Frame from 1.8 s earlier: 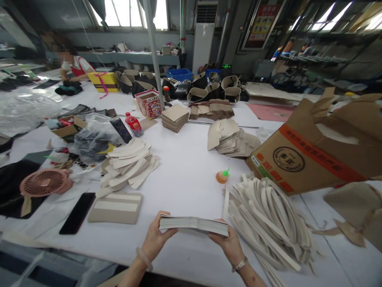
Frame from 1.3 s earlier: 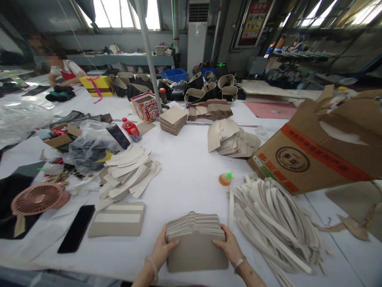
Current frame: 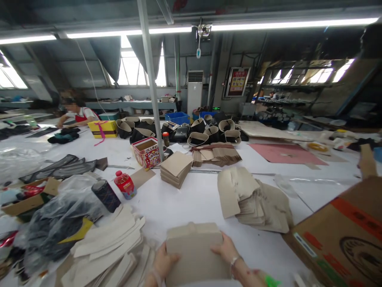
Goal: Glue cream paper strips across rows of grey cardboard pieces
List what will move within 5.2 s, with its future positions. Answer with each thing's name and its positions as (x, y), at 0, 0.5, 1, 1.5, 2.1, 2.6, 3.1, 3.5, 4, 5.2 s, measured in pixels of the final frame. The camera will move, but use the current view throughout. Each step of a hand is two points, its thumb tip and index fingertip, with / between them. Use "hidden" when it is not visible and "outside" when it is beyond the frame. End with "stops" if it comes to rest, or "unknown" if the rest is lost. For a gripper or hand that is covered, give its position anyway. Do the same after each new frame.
batch of grey cardboard pieces: (194, 251) (194, 212) (193, 224) (194, 228) (194, 232) (195, 235) (194, 236) (195, 237) (195, 240) (196, 248)
left hand: (184, 255)/(180, 243) (188, 203)/(184, 195) (189, 221)/(184, 211) (191, 220)/(185, 210) (192, 229)/(185, 216) (191, 234)/(184, 220) (189, 238)/(183, 224) (189, 241)/(184, 227) (190, 248)/(184, 233) (190, 261)/(186, 241)
right hand: (212, 247)/(210, 236) (198, 201)/(200, 194) (195, 217)/(197, 208) (194, 216)/(195, 208) (195, 223)/(196, 213) (199, 227)/(201, 216) (200, 228)/(202, 219) (200, 231)/(202, 222) (201, 238)/(203, 227) (203, 247)/(205, 235)

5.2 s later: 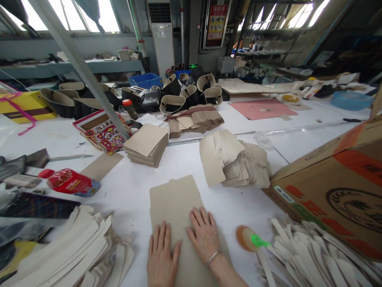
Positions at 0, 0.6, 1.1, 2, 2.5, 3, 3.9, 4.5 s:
batch of grey cardboard pieces: (181, 230) (182, 238) (183, 239) (184, 244) (184, 243) (186, 247) (186, 257) (187, 254)
left hand: (176, 244)/(169, 226) (177, 246)/(169, 230) (178, 256)/(170, 239) (179, 267)/(173, 246) (181, 271)/(173, 246) (184, 278)/(175, 252) (184, 285)/(175, 256) (185, 284)/(174, 255)
right hand: (188, 229)/(189, 212) (188, 235)/(189, 217) (190, 243)/(190, 224) (193, 253)/(193, 231) (192, 251)/(193, 227) (195, 257)/(196, 232) (196, 260)/(197, 235) (197, 263)/(197, 237)

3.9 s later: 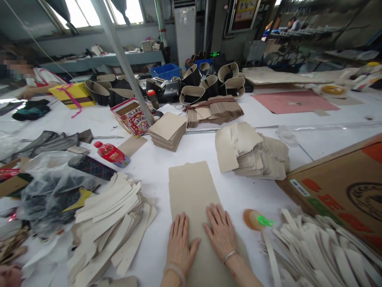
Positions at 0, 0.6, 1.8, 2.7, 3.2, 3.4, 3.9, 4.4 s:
batch of grey cardboard pieces: (197, 221) (198, 219) (199, 230) (201, 237) (200, 237) (201, 233) (201, 233) (202, 241)
left hand: (195, 239)/(188, 218) (195, 239)/(188, 218) (197, 258)/(189, 235) (197, 262)/(191, 238) (185, 248)/(190, 236) (186, 238)/(186, 224) (180, 235)/(185, 224) (184, 251)/(190, 244)
right hand: (205, 224)/(207, 208) (206, 226)/(208, 208) (210, 248)/(210, 226) (212, 261)/(211, 236) (202, 268)/(200, 243) (198, 254)/(198, 230) unknown

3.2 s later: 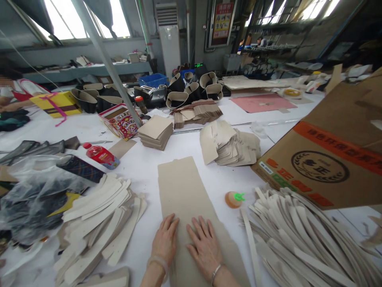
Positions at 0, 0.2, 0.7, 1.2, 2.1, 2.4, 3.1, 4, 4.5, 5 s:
batch of grey cardboard pieces: (187, 219) (187, 216) (188, 216) (189, 222) (190, 229) (190, 228) (190, 230) (192, 237) (195, 243) (197, 246)
left hand: (174, 231)/(179, 221) (174, 222)/(175, 212) (169, 221)/(174, 211) (172, 232)/(178, 226) (181, 235)/(179, 230) (182, 235)/(179, 230) (177, 236)/(178, 231) (183, 244)/(180, 232) (184, 244)/(181, 234) (189, 268)/(190, 266)
right hand: (189, 244)/(187, 224) (185, 233)/(185, 214) unknown

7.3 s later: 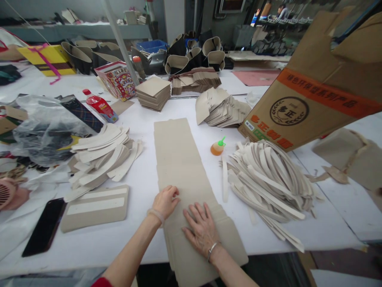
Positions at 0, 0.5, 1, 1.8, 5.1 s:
batch of grey cardboard pieces: (186, 190) (187, 191) (188, 190) (178, 162) (178, 162)
small stack of grey cardboard pieces: hidden hidden (207, 252) (214, 246) (223, 211)
left hand: (177, 201)/(178, 198) (179, 215)/(180, 213) (193, 247)/(185, 222) (197, 269)/(206, 266) unknown
right hand: (187, 228)/(184, 211) (189, 232)/(190, 212) (198, 229)/(194, 212) (222, 246)/(222, 234) (243, 245)/(233, 222)

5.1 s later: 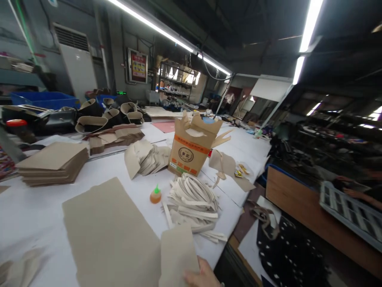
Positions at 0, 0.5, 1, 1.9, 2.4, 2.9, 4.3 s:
batch of grey cardboard pieces: (112, 238) (112, 238) (112, 238) (112, 238) (128, 256) (129, 259) (129, 260)
small stack of grey cardboard pieces: (178, 259) (249, 229) (236, 200) stops
right hand: (188, 278)/(180, 264) (251, 212)/(248, 215) unknown

